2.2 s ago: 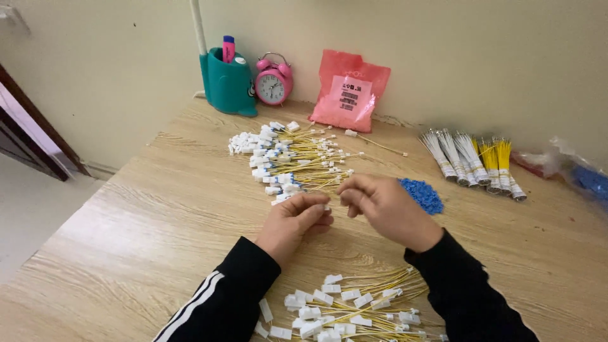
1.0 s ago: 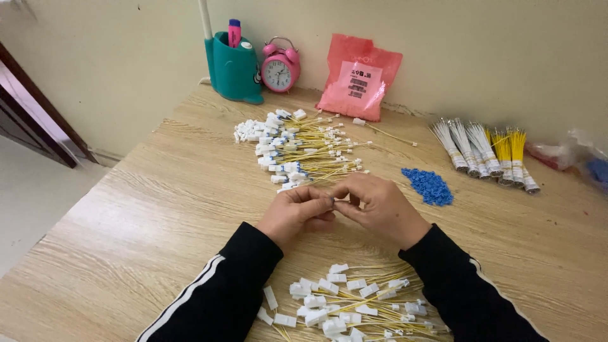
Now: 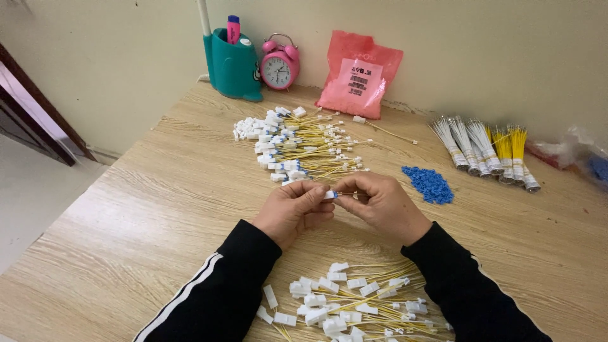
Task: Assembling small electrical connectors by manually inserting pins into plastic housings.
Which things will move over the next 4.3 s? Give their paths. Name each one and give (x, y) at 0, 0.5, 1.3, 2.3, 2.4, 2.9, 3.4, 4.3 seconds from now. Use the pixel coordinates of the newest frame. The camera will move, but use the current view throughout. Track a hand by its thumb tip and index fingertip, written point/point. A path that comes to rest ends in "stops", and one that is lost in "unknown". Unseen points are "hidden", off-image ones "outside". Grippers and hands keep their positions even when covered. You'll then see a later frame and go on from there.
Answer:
yellow wire with white connector: hidden hidden hidden (331, 227) (333, 210) (334, 207) (333, 209) (336, 200)
small blue plastic clip: hidden hidden hidden hidden hidden hidden (407, 173) (339, 192)
left hand: (325, 191)/(327, 190) (330, 192)/(329, 193) (329, 196)/(330, 195) (329, 193)/(334, 195) (332, 196)/(338, 203) (329, 206)/(332, 200) (331, 207)/(334, 202) (332, 202)/(338, 198)
right hand: (337, 196)/(332, 188) (337, 194)/(329, 187) (335, 197)/(331, 192) (342, 233)/(348, 225) (344, 217)/(347, 207) (412, 175)/(398, 164) (413, 171)/(408, 170) (342, 189)/(341, 191)

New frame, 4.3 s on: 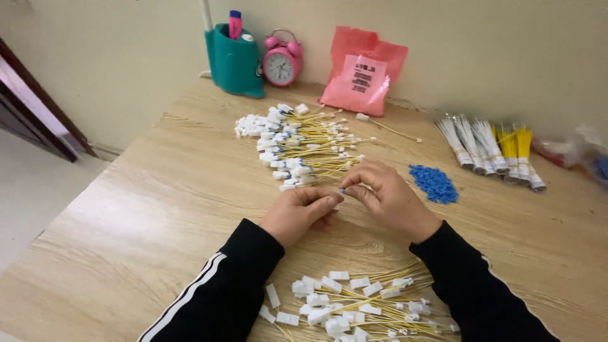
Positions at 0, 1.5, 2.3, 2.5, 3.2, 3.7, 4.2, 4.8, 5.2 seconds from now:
yellow wire with white connector: (338, 199) (329, 199) (325, 191) (327, 191) (329, 190) (296, 178) hidden hidden hidden
yellow wire with white connector: hidden hidden hidden hidden hidden (337, 274) (338, 208) (322, 187) (298, 169)
yellow wire with white connector: hidden hidden hidden hidden hidden hidden (366, 230) (380, 256) (371, 266)
left hand: (335, 200)/(340, 196) (331, 191)/(332, 195) (319, 178)/(327, 182) (320, 180)/(328, 181) (327, 179)/(329, 179) (309, 176)/(312, 164) (330, 192)/(340, 187) (315, 179)/(320, 177) (289, 165)/(294, 165)
right hand: (344, 187)/(344, 189) (335, 194)/(327, 189) (336, 190)/(330, 187) (336, 190)/(329, 185) (333, 190)/(328, 184) (346, 283)/(344, 267) (346, 212)/(341, 216) (368, 241)/(354, 230) (374, 248)/(366, 246)

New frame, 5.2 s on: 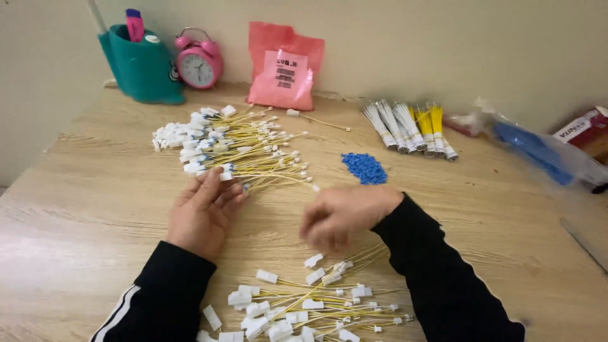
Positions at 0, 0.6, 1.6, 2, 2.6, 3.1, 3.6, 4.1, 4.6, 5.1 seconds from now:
yellow wire with white connector: (226, 176) (257, 187) (261, 192) stops
small blue plastic clip: hidden hidden hidden (304, 167) (268, 188) stops
left hand: (215, 173)/(222, 172) (250, 185)/(249, 187) (254, 189)/(254, 189) stops
right hand: (312, 242)/(306, 242) (338, 157)/(340, 155) (330, 173)/(329, 169) (308, 168)/(308, 161) (267, 186)/(265, 184) (264, 193)/(263, 180) (262, 194)/(264, 185) (261, 197)/(265, 186) (262, 197)/(266, 188) (264, 192)/(268, 187)

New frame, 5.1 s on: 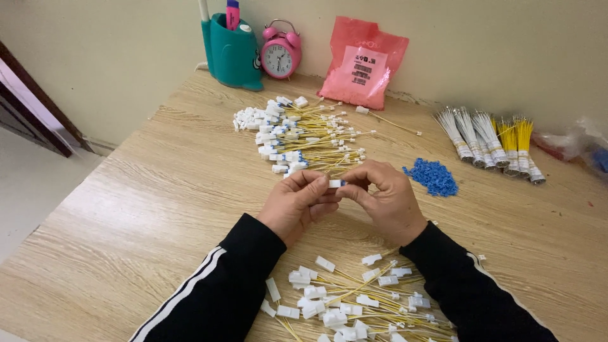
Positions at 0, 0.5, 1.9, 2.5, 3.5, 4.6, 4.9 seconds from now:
yellow wire with white connector: (334, 183) (333, 184) (344, 212) (319, 174) hidden hidden hidden
yellow wire with white connector: hidden hidden hidden hidden (338, 200) (299, 159) (322, 183)
small blue plastic clip: (343, 183) (341, 185) (351, 214) (324, 174) hidden hidden hidden
left hand: (326, 178)/(325, 181) (325, 177)/(325, 179) (339, 206)/(339, 204) (315, 169)/(313, 167) (333, 194)/(340, 185) (292, 156)/(295, 148) (319, 178)/(316, 170)
right hand: (336, 183)/(341, 179) (331, 191)/(334, 180) (345, 213)/(342, 208) (333, 205)/(338, 188) (342, 204)/(333, 205) (364, 235)/(358, 229) (404, 165)/(408, 160)

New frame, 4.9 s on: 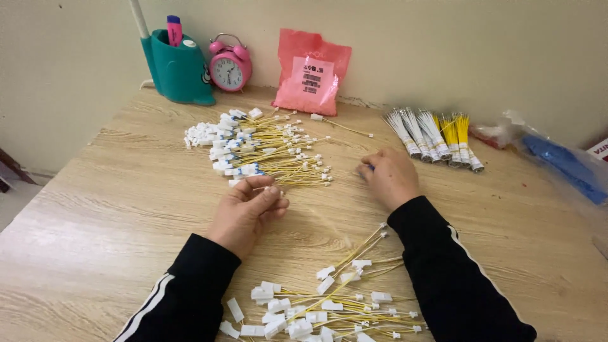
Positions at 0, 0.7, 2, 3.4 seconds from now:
yellow wire with white connector: (280, 194) (292, 199) (287, 199) (289, 193)
small blue plastic clip: hidden (311, 178) (288, 197) (296, 192)
left hand: (276, 189)/(273, 181) (288, 198)/(292, 186) (290, 199)/(288, 198) (281, 190)/(285, 180)
right hand: (359, 168)/(363, 162) (314, 177)/(309, 179) (284, 199)/(281, 197) (295, 194)/(292, 185)

